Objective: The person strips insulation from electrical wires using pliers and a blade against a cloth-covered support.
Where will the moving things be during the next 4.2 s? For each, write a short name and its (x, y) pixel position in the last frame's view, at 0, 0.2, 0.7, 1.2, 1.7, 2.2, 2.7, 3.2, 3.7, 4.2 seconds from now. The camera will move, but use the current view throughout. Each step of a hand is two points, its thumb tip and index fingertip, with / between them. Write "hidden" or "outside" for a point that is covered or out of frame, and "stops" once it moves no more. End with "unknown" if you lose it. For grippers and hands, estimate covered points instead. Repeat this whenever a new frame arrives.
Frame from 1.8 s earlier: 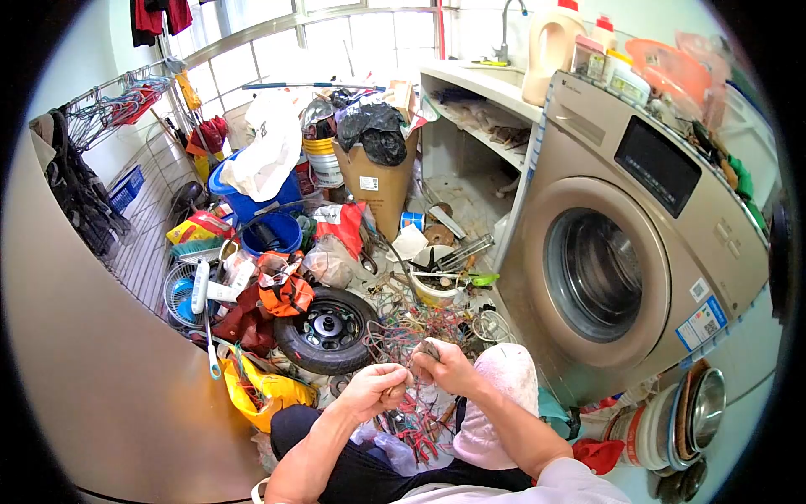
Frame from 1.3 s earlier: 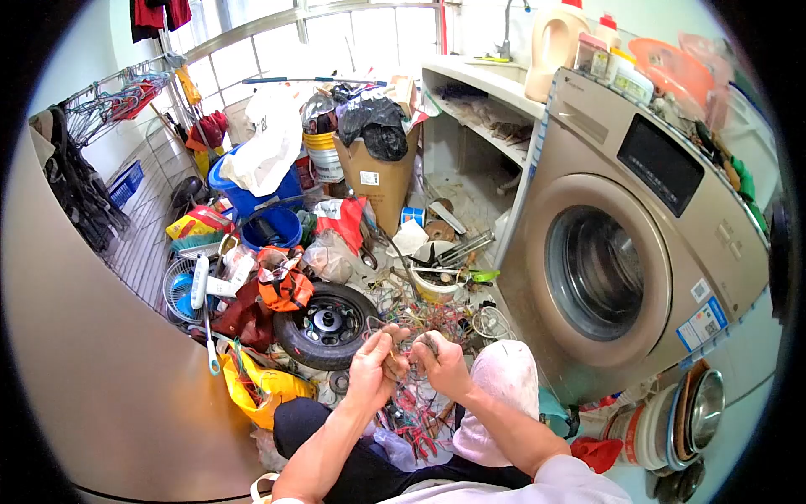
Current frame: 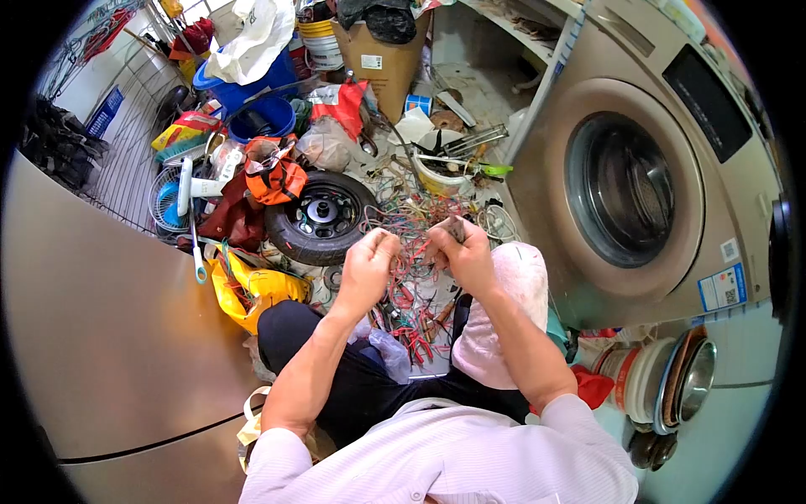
metal utility knife: (455, 232) (484, 215) (477, 233) (552, 231) (532, 262) (548, 289) (564, 334) (597, 362) hidden hidden
red wire insulation: (416, 239) (430, 224) (423, 225) (440, 244) (463, 265) (462, 255) (474, 291) (476, 298) (492, 291) (492, 299)
bare copper wire strands: hidden (376, 228) (381, 234) (340, 241) (358, 235) (375, 230) (366, 246) (344, 234) (348, 230) (391, 255)
left hand: (397, 240)/(397, 249) (357, 216)/(364, 227) (338, 201)/(347, 218) (280, 197)/(286, 216) (406, 277)/(390, 272) (365, 215)/(357, 228) (351, 217)/(338, 228) (305, 204)/(304, 217) (333, 176)/(332, 196) (384, 159)/(383, 184)
right hand: (430, 233)/(431, 240) (469, 206)/(464, 215) (490, 192)/(480, 196) (544, 196)/(543, 211) (510, 269)/(513, 266) (549, 294)/(551, 287) (561, 341)/(562, 333) (587, 358)/(592, 358) (587, 341)/(585, 344) (573, 335)/(568, 320)

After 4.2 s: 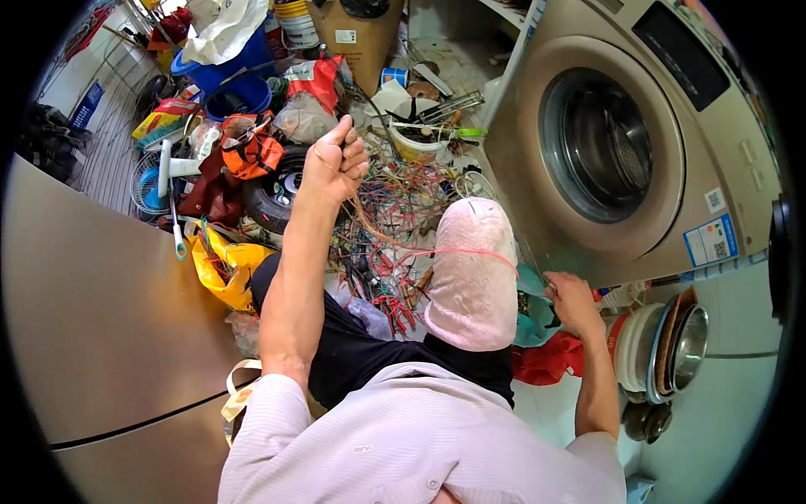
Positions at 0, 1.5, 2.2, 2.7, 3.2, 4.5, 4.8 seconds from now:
metal utility knife: hidden (466, 237) (497, 297) (496, 243) (492, 252) (513, 234) (523, 221)
red wire insulation: (463, 251) (446, 236) (476, 234) (482, 227) (483, 231) (493, 237) (490, 242)
bare copper wire strands: (358, 208) (422, 248) (436, 267) (435, 262) (437, 254) (443, 284) (441, 284)
left hand: (347, 114)/(346, 138) (437, 248)/(434, 241) (442, 247)/(447, 253) (455, 262)/(452, 260) (464, 251)/(463, 247) (431, 294)/(421, 314) (434, 287)/(421, 312)
right hand: (554, 292)/(549, 276) (455, 242)/(456, 235) (499, 254)/(480, 259) (505, 205)/(493, 205) (493, 217)/(483, 219) (527, 197)/(520, 206) (530, 183)/(525, 186)

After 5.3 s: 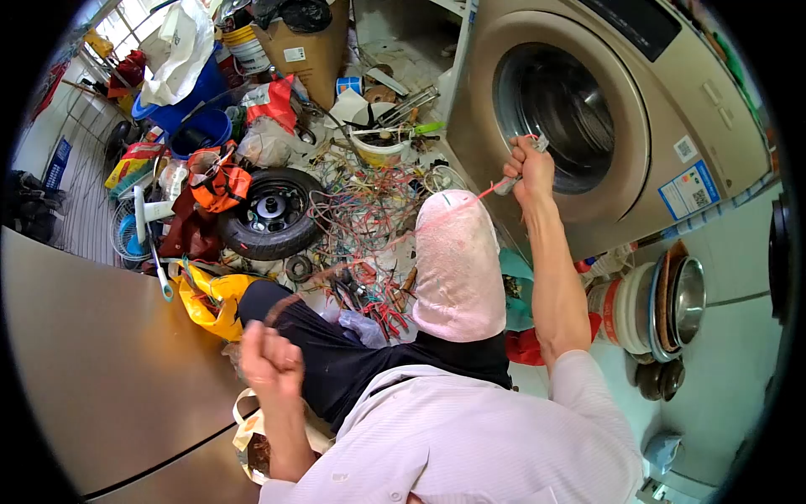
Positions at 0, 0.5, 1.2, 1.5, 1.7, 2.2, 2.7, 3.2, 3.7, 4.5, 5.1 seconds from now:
metal utility knife: (519, 170) (529, 187) (467, 78) (359, 48) (297, 73) (82, 189) (178, 287) (292, 255) (319, 235) (365, 204) (343, 238)
red wire insulation: (481, 197) (499, 239) (449, 109) (326, 71) (269, 104) (97, 225) hidden hidden hidden hidden hidden
bare copper wire strands: (285, 304) (186, 268) (244, 307) (246, 320) (255, 305) (279, 344) (265, 343) (251, 271) (293, 257) (305, 228) (316, 234)
left hand: (250, 321)/(255, 350) (168, 279)/(177, 297) (181, 297)/(193, 318) (214, 311)/(223, 308) (252, 307)/(262, 322) (299, 320)/(311, 343) (274, 325)/(286, 347) (237, 265)/(253, 274) (291, 254)/(299, 235) (305, 240)/(298, 214) (322, 247)/(328, 238)
right hand: (519, 136)/(517, 142) (518, 185)/(514, 192) (431, 74)/(430, 87) (316, 45)/(316, 56) (257, 83)/(264, 91) (77, 217)/(92, 209) (184, 309)/(190, 297) (277, 277)/(277, 273) (304, 267)/(292, 247) (341, 208)/(341, 212) (323, 254)/(320, 256)

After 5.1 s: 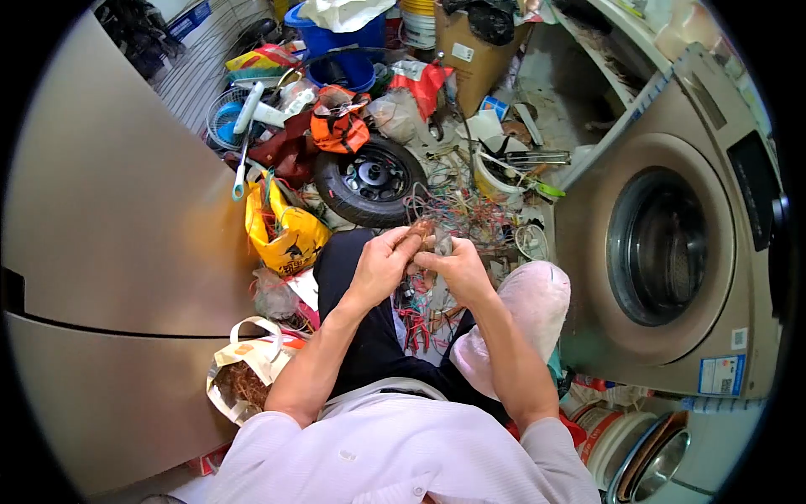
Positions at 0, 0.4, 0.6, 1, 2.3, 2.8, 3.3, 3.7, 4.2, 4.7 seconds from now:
metal utility knife: (445, 249) (450, 249) (440, 262) (513, 235) (563, 169) (549, 169) stops
bare copper wire strands: (422, 232) (268, 311) (238, 383) hidden hidden hidden hidden hidden hidden hidden
bunch of red and green insulation scraps: hidden hidden hidden hidden (421, 279) (421, 278) (418, 305) (428, 304) (427, 308) (434, 288)
left hand: (421, 246)/(428, 241) (260, 293)/(274, 294) (225, 377)/(231, 383) (262, 374)/(259, 362) (410, 249)/(403, 243) (419, 274)/(408, 276) (418, 304)/(414, 305) (440, 316)/(432, 292) (438, 312)/(438, 303) (439, 290)/(440, 290)
right hand: (419, 253)/(415, 253) (428, 245)/(423, 240) (420, 251)/(414, 246) (489, 221)/(481, 216) (553, 149)/(539, 146) (532, 164)/(526, 165) (528, 167)/(521, 168) (528, 167)/(523, 171) stops

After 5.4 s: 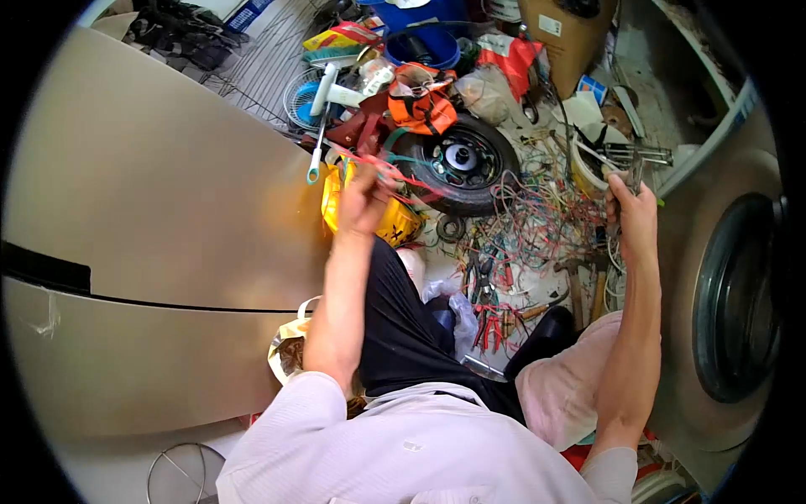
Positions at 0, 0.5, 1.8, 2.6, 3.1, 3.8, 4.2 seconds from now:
metal utility knife: (633, 179) (612, 176) (647, 180) (624, 180) (609, 178) (639, 180) (644, 189)
blue insulated wire: hidden hidden (538, 229) (583, 169) (584, 203) (584, 232) (587, 231)
left hand: (365, 164)/(369, 159) (343, 193)/(337, 193) (543, 225)/(541, 226) (587, 191)/(590, 196) (578, 225)/(572, 232) (531, 295)/(527, 293) (491, 311)/(488, 310)
right hand: (612, 174)/(611, 180) (591, 172)/(590, 179) (627, 173)/(622, 179) (612, 177)/(606, 186) (591, 183)/(587, 184) (622, 165)/(621, 171) (628, 172)/(625, 177)

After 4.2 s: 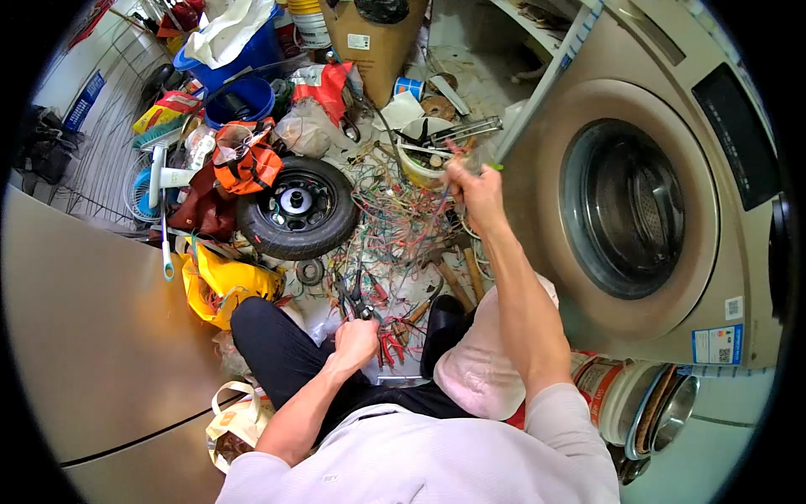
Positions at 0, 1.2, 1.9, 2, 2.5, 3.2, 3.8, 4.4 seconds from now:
metal utility knife: (472, 168) (437, 248) (520, 179) (522, 177) (412, 301) (458, 225) (547, 177) (389, 289)
blue insulated wire: (431, 227) (417, 295) (450, 287) (445, 285) (375, 321) (418, 307) (423, 294) (363, 323)
left hand: (376, 333)/(373, 333) (412, 309)/(405, 323) (401, 369)/(395, 381) (385, 380)/(379, 392) (355, 320)/(363, 343) (396, 357)/(397, 374) (324, 392)/(331, 409) (373, 347)/(379, 365)
right hand: (451, 160)/(450, 165) (423, 227)/(417, 239) (509, 154)/(504, 162) (515, 149)/(512, 156) (392, 283)/(376, 296) (444, 202)/(443, 216) (531, 153)/(526, 161) (370, 273)/(365, 286)

